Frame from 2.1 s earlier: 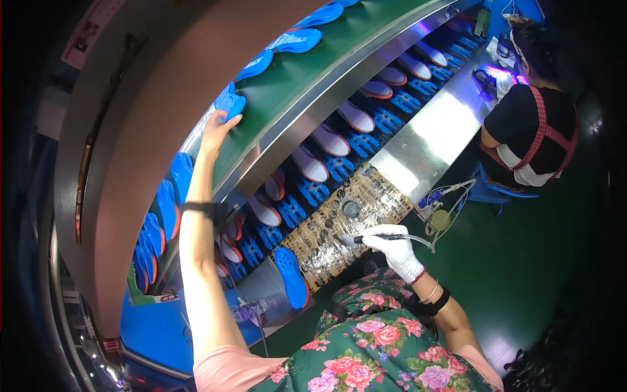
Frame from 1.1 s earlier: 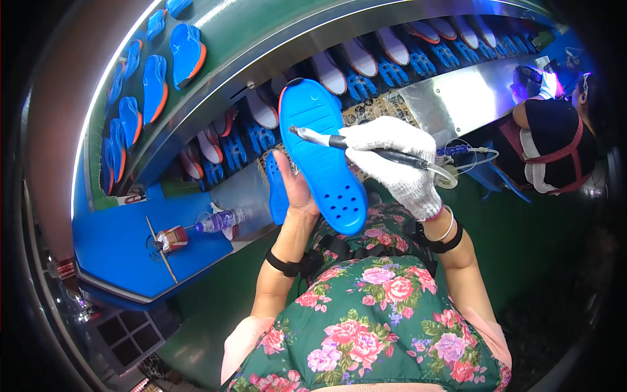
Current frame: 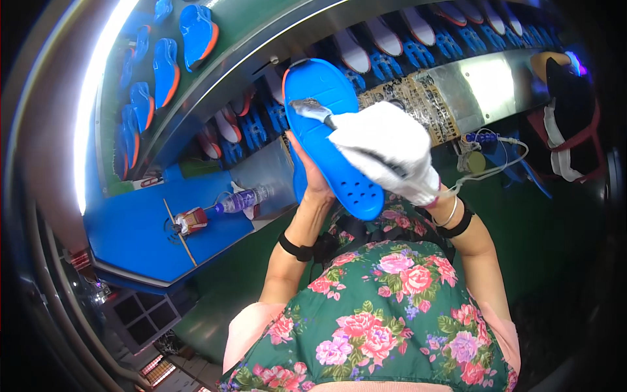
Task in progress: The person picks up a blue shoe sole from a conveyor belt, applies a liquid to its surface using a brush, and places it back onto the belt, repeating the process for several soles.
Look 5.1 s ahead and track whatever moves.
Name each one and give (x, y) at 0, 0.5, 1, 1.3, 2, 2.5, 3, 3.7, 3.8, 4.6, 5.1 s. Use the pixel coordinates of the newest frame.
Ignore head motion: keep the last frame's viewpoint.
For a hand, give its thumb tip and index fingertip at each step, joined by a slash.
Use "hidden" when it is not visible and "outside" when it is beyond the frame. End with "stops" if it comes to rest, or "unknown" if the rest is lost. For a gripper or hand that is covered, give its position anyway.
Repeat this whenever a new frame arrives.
blue shoe sole with orange trim: (331, 137) (315, 130) (304, 114) (310, 109) (350, 103) (360, 137) (365, 141) (370, 147) (360, 143) (335, 99) (321, 96)
glue brush with feed tube: (341, 127) (339, 167) (356, 146) (362, 165) (381, 169) (416, 144) (421, 168) (394, 142) (389, 149) (382, 123) (369, 150)
left hand: (284, 136)/(328, 109) (272, 134)/(331, 113) (264, 116)/(328, 107) (264, 110)/(326, 92) (304, 76)/(372, 93) (346, 127)/(370, 119) (314, 154)/(366, 139) (352, 162)/(382, 140) (342, 156)/(377, 134) (307, 106)/(369, 86) (292, 106)/(353, 83)
right hand: (351, 150)/(343, 136) (346, 178)/(335, 167) (356, 169)/(349, 154) (365, 185)/(357, 174) (379, 186)/(375, 178) (411, 150)/(412, 139) (417, 177)/(419, 168) (395, 163)/(386, 150) (396, 159)/(393, 145) (388, 137)/(386, 122) (372, 172)/(363, 161)

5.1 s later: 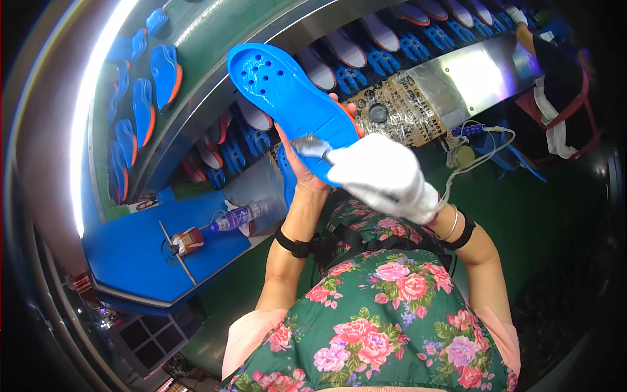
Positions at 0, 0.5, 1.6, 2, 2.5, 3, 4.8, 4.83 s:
blue shoe sole with orange trim: (296, 113) (286, 134) (323, 125) (295, 127) (317, 141) (283, 118) outside outside
glue brush with feed tube: (343, 161) (329, 213) (320, 205) (306, 212) (346, 111) (327, 195) (410, 144) (410, 143)
left hand: (269, 125)/(326, 96) (250, 149)/(320, 119) (276, 127)/(335, 123) (253, 126)/(327, 111) (285, 139)/(338, 131) (253, 128)/(309, 110) outside (224, 13)/(217, 11)
right hand: (348, 182)/(337, 173) (335, 221)/(329, 215) (327, 224)/(312, 219) (314, 216)/(309, 207) (348, 125)/(341, 114) (337, 204)/(329, 193) (409, 146)/(406, 138) (408, 147)/(405, 139)

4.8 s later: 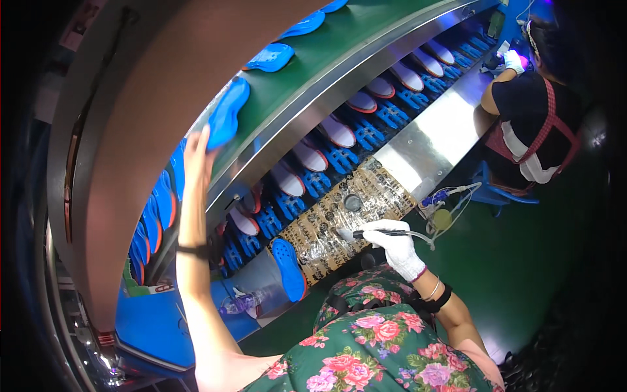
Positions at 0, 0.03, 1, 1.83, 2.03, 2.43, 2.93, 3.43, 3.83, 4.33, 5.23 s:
blue shoe sole with orange trim: (225, 115) (227, 127) (304, 249) (308, 239) (300, 237) (302, 225) (304, 240) (299, 245) (289, 236) (284, 233) (300, 217)
glue brush with feed tube: (368, 233) (368, 232) (300, 239) (297, 240) (299, 216) (298, 230) (318, 236) (323, 257) (319, 260) (328, 254) (325, 258)
left hand: (210, 125)/(205, 121) (208, 144)/(204, 138) (264, 250)/(295, 222) (271, 237)/(306, 212) (261, 237)/(296, 203) (264, 233)/(294, 205) (265, 244)/(295, 214) (258, 256)/(295, 220) (258, 249)/(304, 221) (251, 244)/(297, 213) (254, 210)/(311, 193)
right hand: (368, 235)/(364, 229) (367, 237)/(363, 231) (309, 245)/(302, 236) (311, 256)/(294, 243) (309, 231)/(302, 222) (305, 237)/(297, 229) (324, 246)/(317, 237) (328, 265)/(323, 258) (324, 264)/(318, 257) (331, 262)/(327, 255) (334, 275)/(322, 268)

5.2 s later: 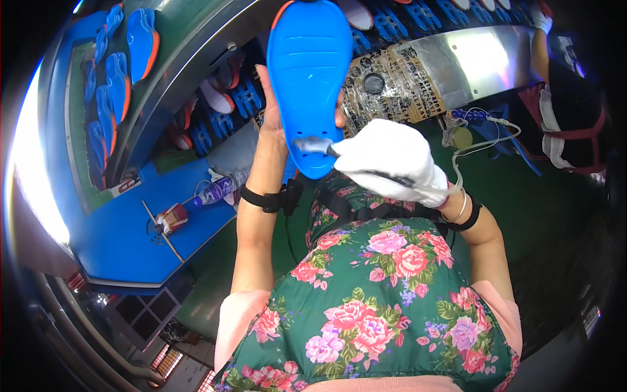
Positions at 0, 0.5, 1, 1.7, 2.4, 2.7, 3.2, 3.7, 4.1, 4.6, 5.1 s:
blue shoe sole with orange trim: (310, 88) (333, 112) (328, 119) (327, 119) (325, 113) (313, 102) (288, 90) (269, 87) (276, 78) (295, 75) (338, 88)
glue brush with feed tube: (345, 155) (339, 174) (368, 143) (360, 163) (328, 81) (321, 117) (323, 100) (315, 164) (325, 167) (328, 180) (333, 189)
left hand: (244, 71)/(333, 60) (285, 71)/(347, 85) (294, 93)/(347, 98) (272, 129)/(331, 111) (295, 131)/(334, 108) (289, 122)/(329, 95) (259, 102)/(318, 66) (243, 103)/(310, 63) (240, 103)/(316, 62) (244, 98)/(331, 76) (278, 86)/(339, 88)
right hand: (352, 180)/(340, 169) (343, 199)/(334, 190) (370, 153)/(367, 141) (364, 173)/(362, 166) (342, 125)/(317, 103) (353, 143)/(333, 119) (331, 132)/(323, 118) (326, 177)/(313, 169) (333, 178)/(326, 169) (334, 199)/(324, 193) (341, 213)/(325, 207)

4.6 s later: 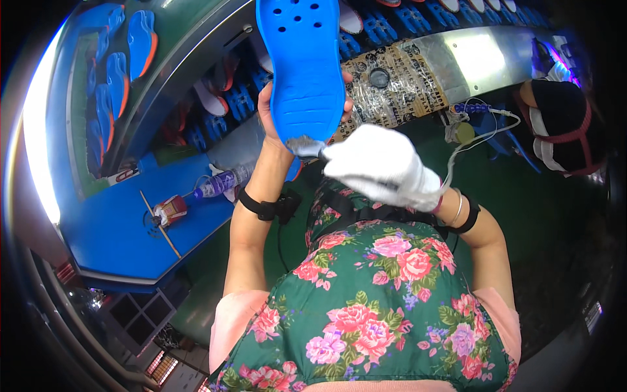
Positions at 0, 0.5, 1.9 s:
blue shoe sole with orange trim: (305, 64) (344, 78) (287, 83)
left hand: (255, 82)/(337, 67) (288, 73)/(344, 78) (241, 104)/(309, 75)
right hand: (343, 179)/(334, 171) (349, 193)/(334, 185) (357, 164)/(356, 156)

